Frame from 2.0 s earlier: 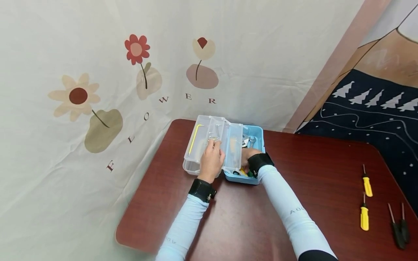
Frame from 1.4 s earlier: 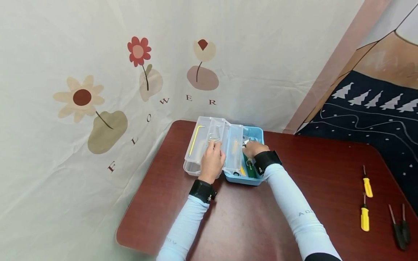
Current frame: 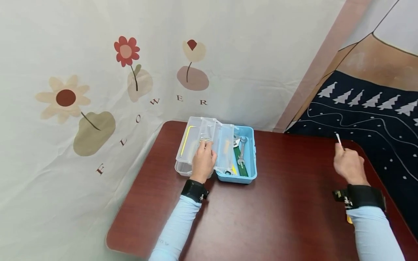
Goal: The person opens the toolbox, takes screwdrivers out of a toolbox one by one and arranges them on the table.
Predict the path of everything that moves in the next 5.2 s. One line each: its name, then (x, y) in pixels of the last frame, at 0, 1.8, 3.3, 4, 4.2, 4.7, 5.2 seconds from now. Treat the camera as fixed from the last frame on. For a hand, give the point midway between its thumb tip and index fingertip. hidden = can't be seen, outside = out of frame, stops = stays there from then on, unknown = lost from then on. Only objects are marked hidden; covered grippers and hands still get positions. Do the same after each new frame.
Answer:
yellow-handled screwdriver: (340, 146) (359, 219) (354, 212) stops
long yellow screwdriver with black collar: (233, 169) (233, 169) (233, 169) (233, 169) (235, 165) (250, 149) (270, 129)
right hand: (344, 153) (365, 216) (237, 158) (235, 159) (237, 158) (244, 142) (271, 134)

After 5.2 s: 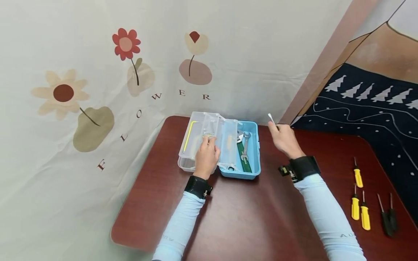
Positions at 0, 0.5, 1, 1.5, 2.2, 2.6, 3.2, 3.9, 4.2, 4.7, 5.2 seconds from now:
long yellow screwdriver with black collar: (276, 126) (347, 154) (393, 209) (352, 228) (348, 230) (340, 235) stops
small yellow-handled screwdriver: hidden hidden hidden hidden hidden hidden hidden hidden hidden (237, 164) (254, 148)
right hand: (276, 130) (348, 161) (392, 216) (354, 234) (350, 227) (318, 186) (248, 136) (232, 144) (234, 149) (241, 164) (244, 166)

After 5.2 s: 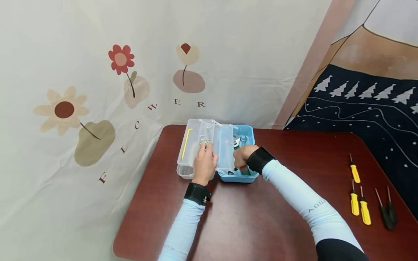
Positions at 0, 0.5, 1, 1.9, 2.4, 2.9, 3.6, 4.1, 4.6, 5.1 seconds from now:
small yellow-handled screwdriver: (249, 149) (266, 131) (284, 111) hidden hidden hidden hidden hidden (333, 167) (333, 167)
right hand: (242, 167) (253, 141) (287, 116) (339, 154) (343, 165) (345, 168) (343, 152) (311, 134) (264, 133) (239, 142)

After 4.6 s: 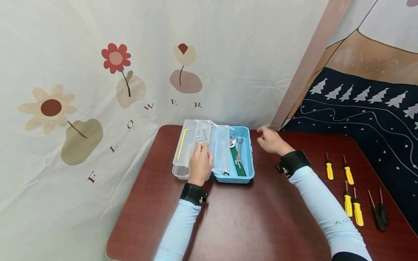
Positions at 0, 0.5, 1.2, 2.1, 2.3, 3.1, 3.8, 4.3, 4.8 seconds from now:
black-handled screwdriver: hidden hidden hidden hidden hidden hidden (276, 114) (319, 135) (321, 168)
right hand: (260, 134) (235, 143) (226, 151) (226, 164) (228, 168) (239, 145) (280, 121) (325, 144) (327, 171)

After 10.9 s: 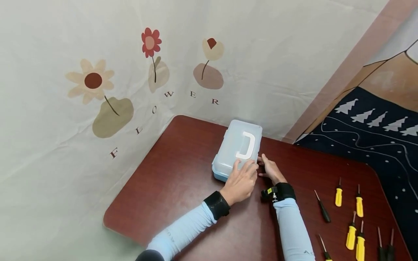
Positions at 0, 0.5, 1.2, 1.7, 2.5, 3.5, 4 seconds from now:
blue toolbox with clear lid: (237, 152) (238, 154) (239, 154) (238, 154) (238, 153) (230, 156) (222, 161)
left hand: (256, 178) (222, 148) (224, 148) (223, 149) (223, 148) (206, 150) (191, 170)
right hand: (262, 157) (262, 155) (262, 154) (261, 154) (260, 156) (250, 162) (256, 153)

